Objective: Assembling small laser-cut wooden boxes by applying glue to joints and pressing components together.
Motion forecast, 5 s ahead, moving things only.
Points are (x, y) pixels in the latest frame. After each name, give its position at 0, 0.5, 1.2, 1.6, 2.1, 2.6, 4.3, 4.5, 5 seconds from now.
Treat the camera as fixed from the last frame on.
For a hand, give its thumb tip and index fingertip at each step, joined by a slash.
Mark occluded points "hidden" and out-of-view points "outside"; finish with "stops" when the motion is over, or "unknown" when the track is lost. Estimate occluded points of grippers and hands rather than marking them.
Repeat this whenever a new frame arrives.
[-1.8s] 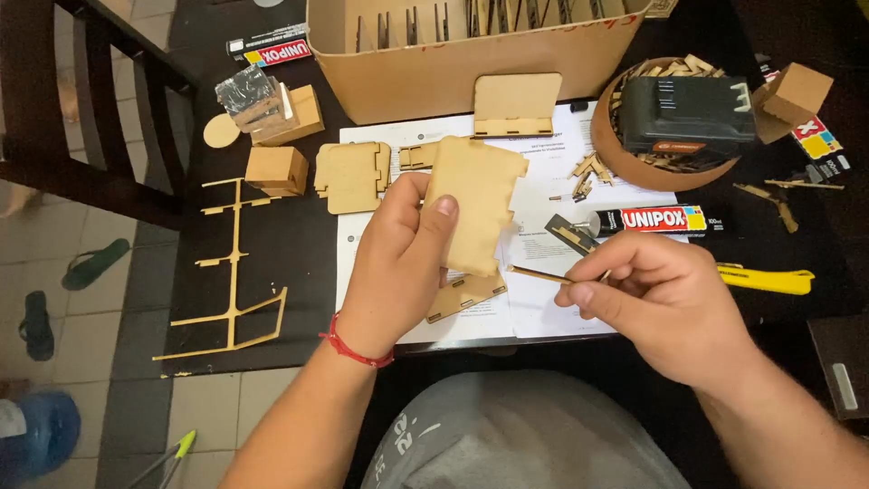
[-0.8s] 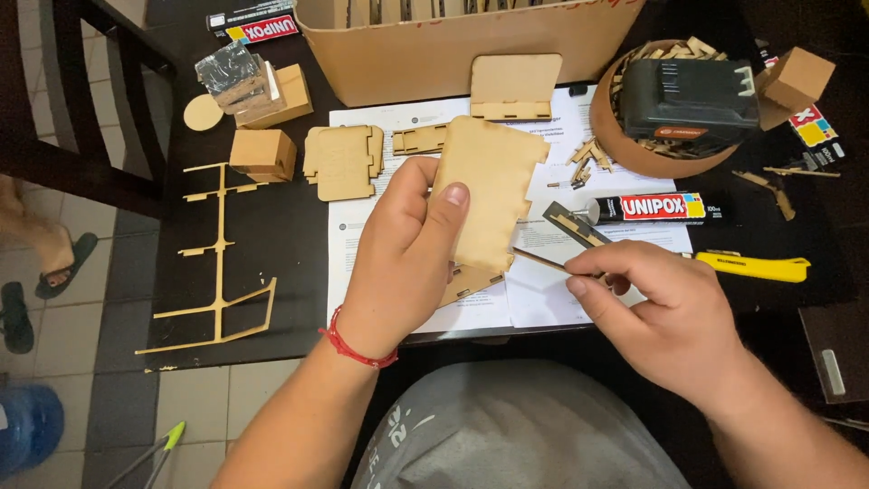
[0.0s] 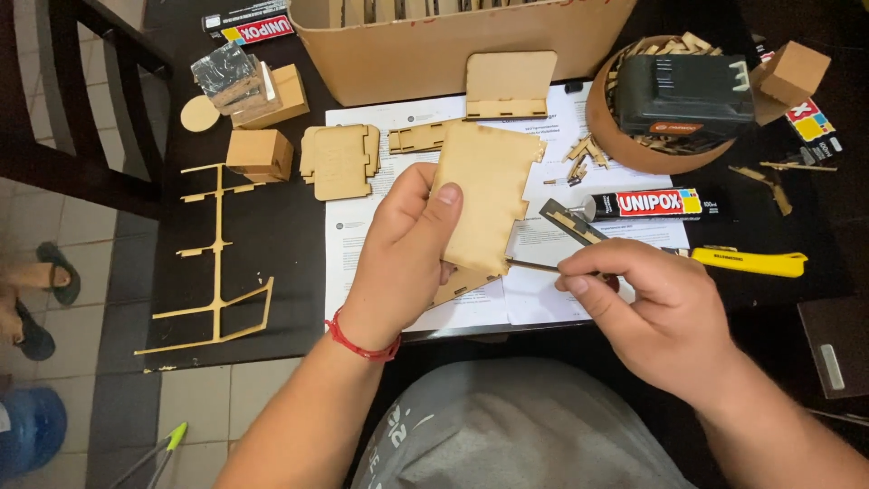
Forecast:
tabbed wooden panel engraved with QR code and number 8: (485, 196) (485, 191) (487, 192) (489, 194) (489, 207) (492, 212) (443, 261) (419, 259) (467, 266)
thin wooden glue applicator stick: (547, 269) (548, 277) (551, 266) (552, 274) (569, 230) (566, 246) hidden (498, 274) (546, 271)
left hand: (451, 187)/(460, 203) (451, 190)/(458, 192) (453, 192)/(460, 194) (453, 194)/(460, 197) (457, 201)/(465, 210) (458, 206)/(466, 215) (425, 284)/(430, 259) (384, 268)/(400, 261) (432, 263)/(439, 261)
right hand: (575, 279)/(567, 272) (574, 286)/(569, 285) (576, 272)/(568, 269) (577, 277)/(569, 278) (598, 237)/(590, 233) (607, 252)/(596, 251) (448, 254)/(455, 242) (527, 282)/(532, 275) (570, 284)/(562, 272)

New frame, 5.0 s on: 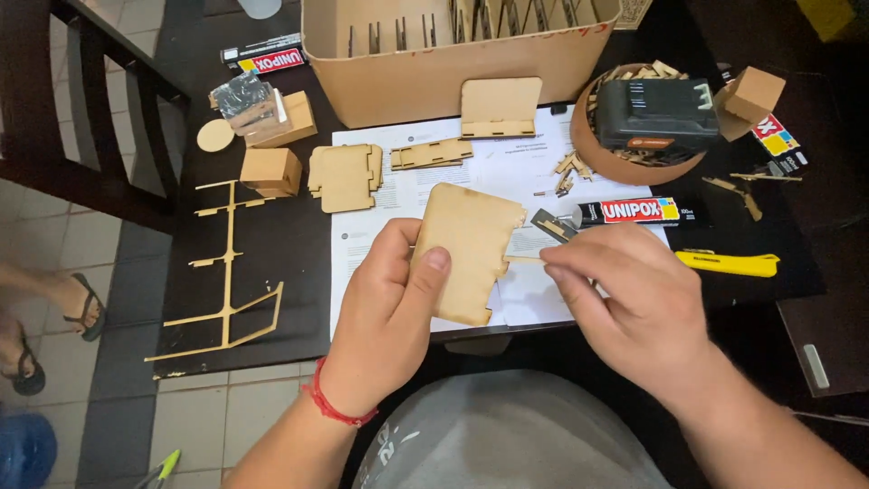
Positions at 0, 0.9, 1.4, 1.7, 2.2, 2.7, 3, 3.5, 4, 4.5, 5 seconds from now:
tabbed wooden panel engraved with QR code and number 8: (466, 254) (466, 243) (473, 249) (468, 243) (451, 238) (453, 238) (456, 242) (463, 251) stops
thin wooden glue applicator stick: (535, 257) (539, 273) (508, 311) (512, 311) (535, 301) (513, 310) (520, 304) (541, 265) (546, 259) (548, 281) (531, 299)
left hand: (436, 250)/(441, 253) (435, 240)/(445, 245) (438, 238)/(459, 247) (433, 235)/(451, 242) (424, 243)/(431, 239) (425, 245)/(429, 240) (427, 249)/(434, 245) (433, 258)/(439, 252) (436, 260)/(444, 256) (429, 256)/(438, 252) (430, 258)/(439, 250)
right hand: (556, 267)/(549, 257) (561, 281)/(553, 273) (512, 323)/(514, 310) (516, 320)/(515, 316) (546, 304)/(544, 301) (527, 314)/(526, 306) (535, 306)/(531, 297) (560, 268)/(556, 268) (565, 266)/(563, 273) (564, 276)/(560, 282) (547, 297)/(544, 306)

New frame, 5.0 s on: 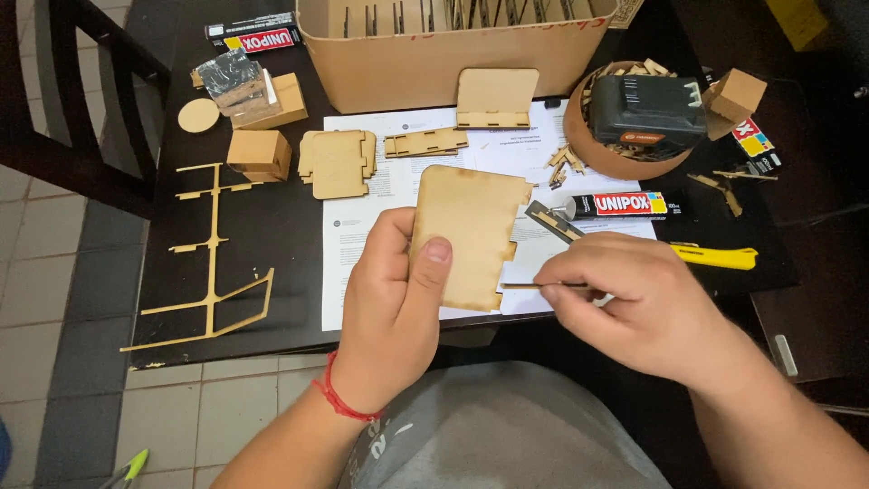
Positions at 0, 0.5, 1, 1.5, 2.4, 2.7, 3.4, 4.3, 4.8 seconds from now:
tabbed wooden panel engraved with QR code and number 8: (467, 238) (475, 246) (478, 257) (481, 261) (459, 260) (425, 272) (415, 277) (459, 253) (465, 255)
thin wooden glue applicator stick: (534, 285) (570, 218) (579, 212) (569, 222) (644, 170) (610, 225) (558, 222) (561, 201) (545, 215)
left hand: (436, 240)/(442, 235) (444, 248)/(450, 247) (447, 255)/(455, 253) (449, 258)/(458, 258) (434, 261)/(435, 254) (406, 269)/(408, 271) (397, 275)/(399, 275) (431, 245)/(448, 248) (436, 249)/(448, 253)
right hand: (550, 283)/(546, 292) (586, 216)/(586, 220) (598, 209)/(595, 209) (593, 223)/(589, 220) (656, 179)/(656, 180) (614, 233)/(608, 226) (567, 230)/(568, 229) (599, 201)/(589, 202) (571, 216)/(561, 222)

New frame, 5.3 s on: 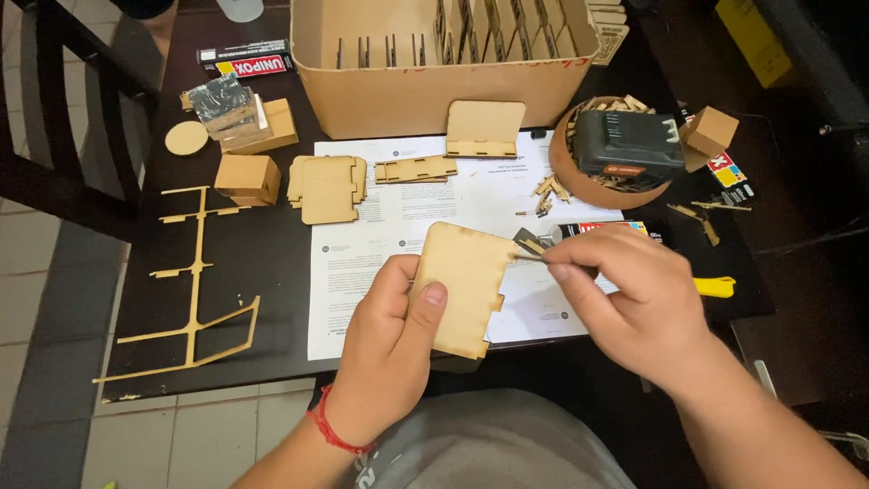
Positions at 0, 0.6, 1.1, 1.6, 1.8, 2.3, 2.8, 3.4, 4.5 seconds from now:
tabbed wooden panel engraved with QR code and number 8: (460, 289) (459, 294) (468, 307) (463, 311) (467, 316) (461, 309) (465, 313) (465, 320) (426, 301)
thin wooden glue applicator stick: (540, 259) (542, 286) (528, 275) (521, 283) (513, 307) (535, 290) (513, 315) (533, 291) (555, 250)
left hand: (435, 284)/(445, 283) (427, 279)/(444, 287) (446, 290)/(468, 301) (449, 294)/(467, 305) (453, 299)/(468, 307) (435, 290)/(458, 291) (444, 291)/(468, 297) (450, 297)/(470, 308) (409, 289)/(430, 298)
right hand: (562, 265)/(556, 262) (566, 288)/(558, 288) (544, 281)/(547, 280) (537, 294)/(536, 291) (535, 314)/(531, 311) (562, 301)/(551, 304) (536, 324)/(534, 322) (554, 305)/(550, 307) (566, 261)/(564, 258)

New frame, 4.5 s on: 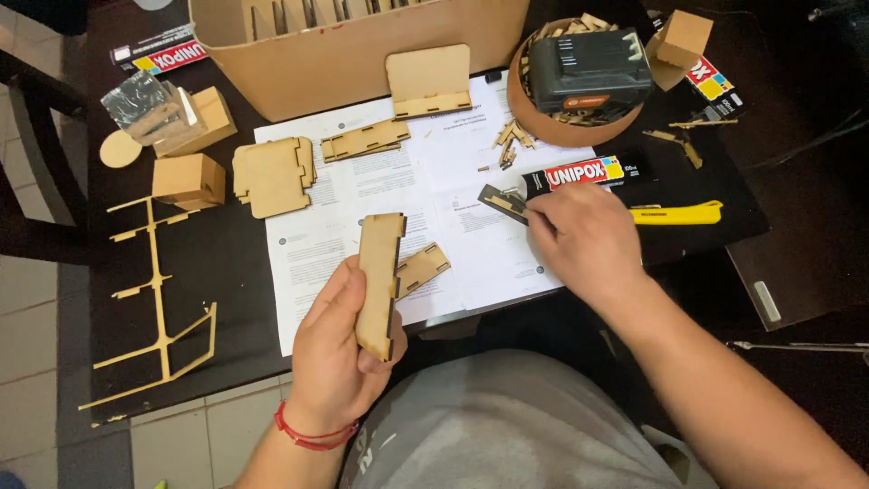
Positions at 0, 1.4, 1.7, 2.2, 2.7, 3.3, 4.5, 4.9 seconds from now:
tabbed wooden panel engraved with QR code and number 8: (379, 284) (377, 289) (378, 290) (378, 281) (394, 272) (388, 276) (397, 283) (396, 282)
thin wooden glue applicator stick: (520, 204) (510, 202) (515, 204) (536, 190) (434, 312) (412, 299) (420, 310) (428, 336)
left hand: (359, 274)/(382, 280) (356, 277)/(377, 285) (355, 277)/(377, 286) (356, 271)/(379, 282) (376, 263)/(390, 286) (371, 265)/(390, 281) (376, 271)/(399, 280) (376, 271)/(399, 284)
right hand: (532, 214)/(531, 211) (522, 213)/(525, 217) (534, 207)/(528, 208) (555, 182)/(550, 201) (461, 310)/(450, 299) (438, 305)/(434, 302) (451, 324)/(431, 317) (458, 347)/(439, 336)

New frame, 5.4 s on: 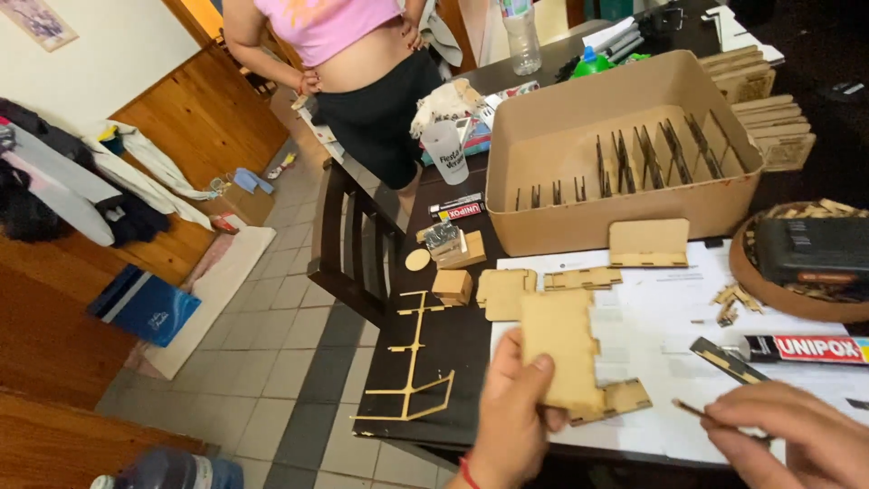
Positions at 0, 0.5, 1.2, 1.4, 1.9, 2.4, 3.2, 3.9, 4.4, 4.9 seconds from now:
tabbed wooden panel engraved with QR code and number 8: (559, 349) (553, 334) (557, 331) (586, 364) (596, 336) (589, 343) (587, 344) stops
thin wooden glue applicator stick: (702, 414) (649, 391) (703, 385) (826, 358) (751, 368) (765, 324) (772, 337) (739, 365) (726, 356) (736, 328)
left hand: (546, 358)/(543, 336) (541, 351)/(534, 336) (546, 351)/(544, 344) (542, 362)/(561, 355) (558, 344)/(574, 323) (553, 351)/(571, 331) stops
right hand: (708, 434)/(705, 404) (688, 410)/(666, 398) (753, 400)/(739, 375) (844, 371)/(831, 348) (772, 389)/(757, 364) (788, 335)/(777, 331) (800, 346)/(783, 339) (760, 386)/(756, 379) (745, 370)/(744, 369) (759, 342)/(751, 333)

